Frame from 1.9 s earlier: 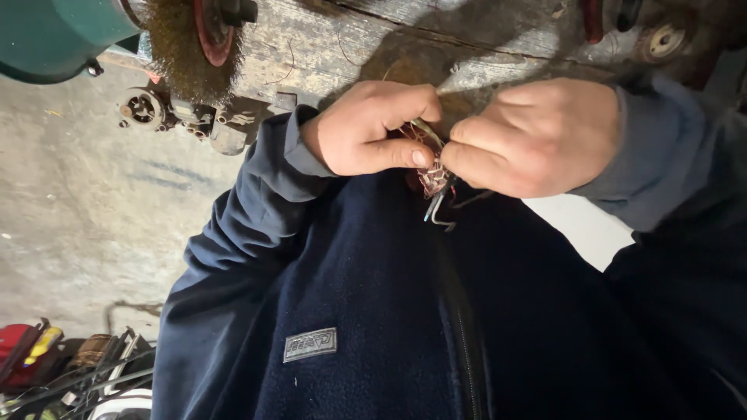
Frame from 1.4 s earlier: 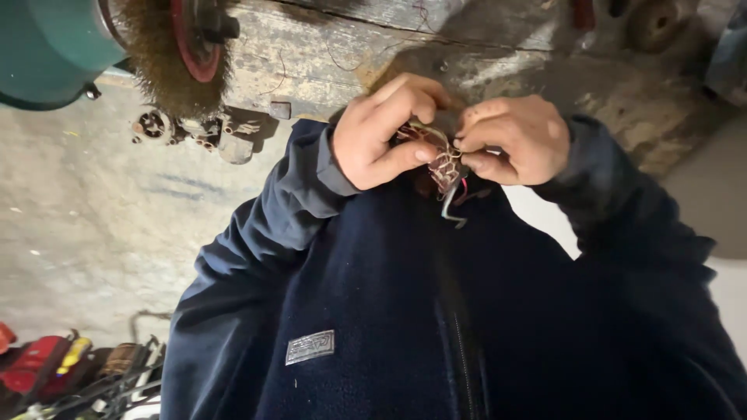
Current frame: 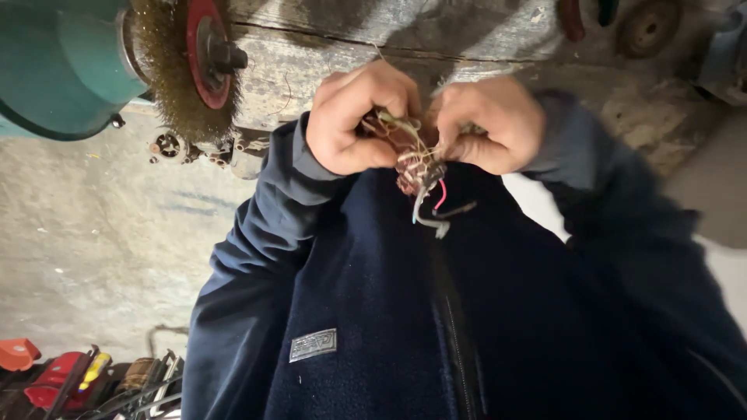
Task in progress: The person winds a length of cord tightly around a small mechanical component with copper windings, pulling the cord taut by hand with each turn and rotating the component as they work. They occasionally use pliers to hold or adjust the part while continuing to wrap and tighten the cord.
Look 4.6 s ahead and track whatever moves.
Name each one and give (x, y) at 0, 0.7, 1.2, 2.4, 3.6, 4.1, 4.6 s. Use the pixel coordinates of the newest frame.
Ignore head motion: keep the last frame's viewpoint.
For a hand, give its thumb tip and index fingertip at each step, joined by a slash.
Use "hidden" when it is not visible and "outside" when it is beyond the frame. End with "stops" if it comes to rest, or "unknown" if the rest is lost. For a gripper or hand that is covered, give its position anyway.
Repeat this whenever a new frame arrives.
copper winding bundle with lead wires: (409, 152) (400, 155) (417, 166) (439, 203) (452, 116) (446, 113) (441, 111)
thin cream cord: (430, 153) (425, 168) (472, 192) (419, 159) (500, 113) (347, 192) (479, 108)
left hand: (400, 161)/(397, 110) (388, 149)/(387, 103) (412, 180)/(399, 123) (425, 244)/(430, 207) (450, 139)/(444, 105) (438, 140)/(441, 116) (435, 140)/(436, 97)
right hand: (438, 162)/(438, 144) (443, 172)/(450, 167) (599, 175)/(527, 198) (419, 146)/(441, 110) (634, 110)/(604, 132) (310, 120)/(349, 128) (527, 80)/(519, 51)

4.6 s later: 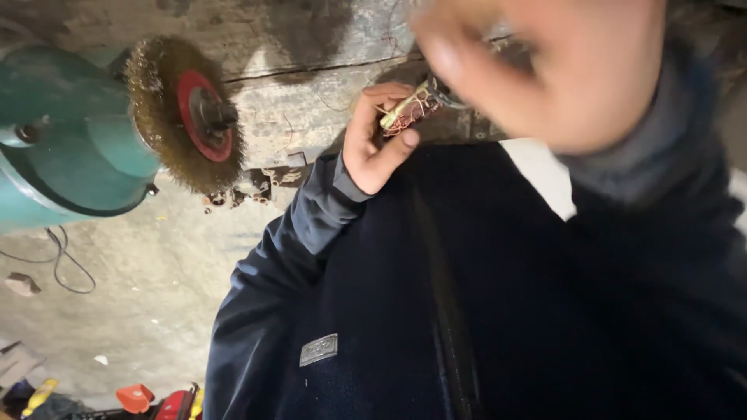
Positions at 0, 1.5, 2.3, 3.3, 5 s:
copper winding bundle with lead wires: (414, 107) (411, 80) (418, 84) (359, 83) (418, 159)
thin cream cord: (418, 98) (431, 80) (448, 90) (405, 112) hidden
left hand: (417, 136)/(406, 95) (418, 116)/(413, 105) (413, 116)/(393, 87) (378, 117)/(327, 65) (398, 191)/(417, 149)
right hand: (455, 59)/(437, 34) (443, 79)/(453, 75) (445, 103)/(444, 100) (446, 169)/(447, 171) unknown

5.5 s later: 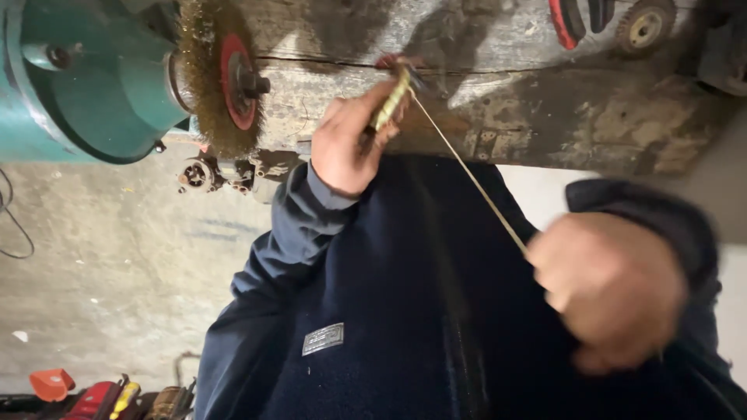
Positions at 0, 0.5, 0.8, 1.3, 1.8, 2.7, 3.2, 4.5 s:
copper winding bundle with lead wires: (396, 93) (361, 87) (352, 98) (400, 114) (412, 139) (418, 194) (420, 188) (429, 204)
thin cream cord: (469, 173) (429, 122) (414, 217) (398, 164) (385, 178) (381, 189) (382, 177) (470, 218)
left hand: (399, 135)/(392, 89) (373, 117)/(356, 91) (363, 126)/(334, 103) (396, 159)/(388, 127) (405, 176)/(397, 137) (399, 201)/(426, 179) (401, 196)/(430, 177) (414, 219)/(444, 194)
right hand: (594, 351)/(618, 320) (535, 180)/(516, 194) (665, 133)/(643, 129) (437, 147)/(436, 125) (442, 146)/(442, 130) (461, 202)/(446, 193) (455, 200)/(455, 184) (506, 258)/(512, 228)

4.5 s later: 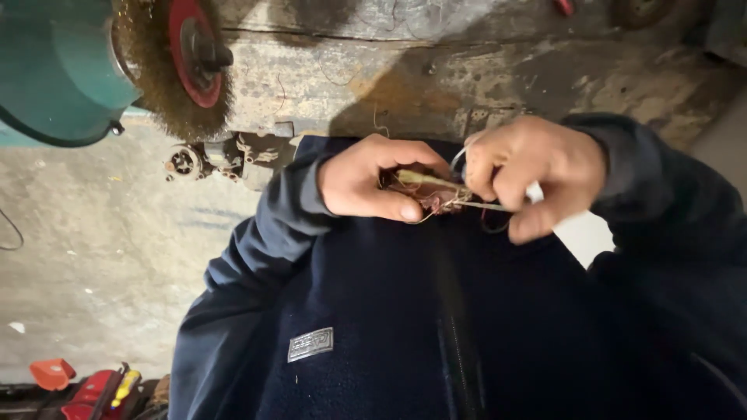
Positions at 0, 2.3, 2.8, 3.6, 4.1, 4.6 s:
copper winding bundle with lead wires: (432, 190) (367, 43) (375, 51) (407, 87) (431, 122) (407, 104)
thin cream cord: (476, 204) hidden (454, 160) (425, 99) (458, 85) (448, 113)
left hand: (417, 206)/(447, 180) (336, 45)/(349, 37) (384, 57)/(376, 43) (403, 128)/(403, 110) (417, 159)/(419, 147) (403, 144)/(401, 131)

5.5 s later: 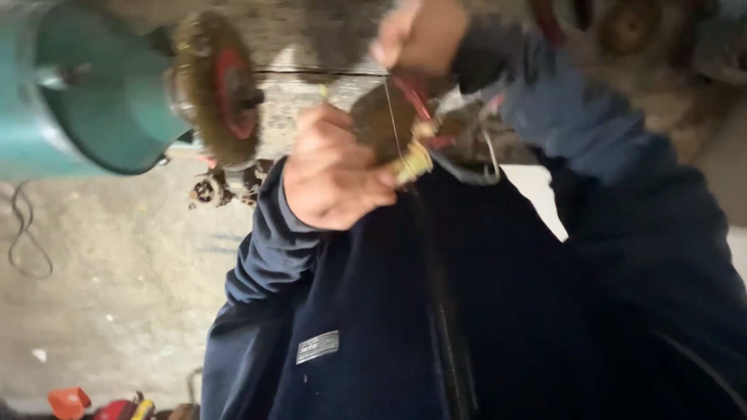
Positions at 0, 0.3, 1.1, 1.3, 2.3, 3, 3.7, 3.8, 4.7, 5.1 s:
copper winding bundle with lead wires: (417, 154) (357, 48) (404, 117) (395, 101) (417, 138) (435, 139) (438, 129) (438, 127) (434, 129) (422, 135)
thin cream cord: (392, 117) (431, 128) (468, 127) (448, 158) (434, 160) (442, 173) (441, 172) (437, 164) (455, 141) (465, 153)
left hand: (402, 201)/(391, 192) (362, 88)/(343, 75) (411, 136)/(411, 100) (401, 123)/(395, 88) (418, 163)/(403, 132) (432, 162)/(426, 152) (428, 164)/(429, 150) (427, 162)/(428, 151) (427, 157)/(421, 155) (421, 168)/(404, 155)
right hand: (433, 105)/(449, 101) (491, 197)/(513, 197) (666, 174)/(630, 189) (568, 251)/(554, 259) (441, 151)/(445, 137) (450, 157)/(451, 138) (455, 127)/(449, 123) (456, 124)/(450, 117) (467, 136)/(473, 124) (501, 163)/(497, 181)

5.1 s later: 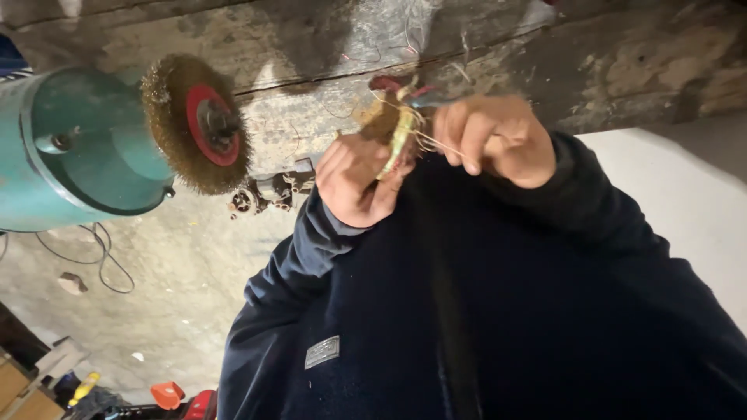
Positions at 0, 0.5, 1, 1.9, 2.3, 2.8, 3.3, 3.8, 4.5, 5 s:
copper winding bundle with lead wires: (403, 128) (390, 123) (376, 108) (279, 76) (291, 84) (368, 125) (396, 150) (374, 138) (380, 120) (402, 131)
thin cream cord: (441, 145) (456, 151) (466, 142) (400, 103) (375, 79) (407, 136) (414, 111) (395, 141) (414, 159) (422, 168)
left hand: (408, 162)/(385, 153) (394, 155)/(369, 154) (383, 145)/(356, 137) (284, 104)/(260, 94) (300, 131)/(261, 90) (375, 156)/(344, 140) (372, 179)/(367, 143) (381, 165)/(376, 117) (388, 150)/(369, 106) (391, 154)/(387, 127)
right hand: (478, 151)/(482, 168) (559, 191)/(491, 175) (602, 204)/(548, 168) (676, 210)/(622, 209) (566, 111)/(581, 76) (391, 157)/(413, 119) (393, 103)/(397, 113) (402, 137)/(467, 129) (419, 232)/(457, 209) (430, 137)/(441, 124)

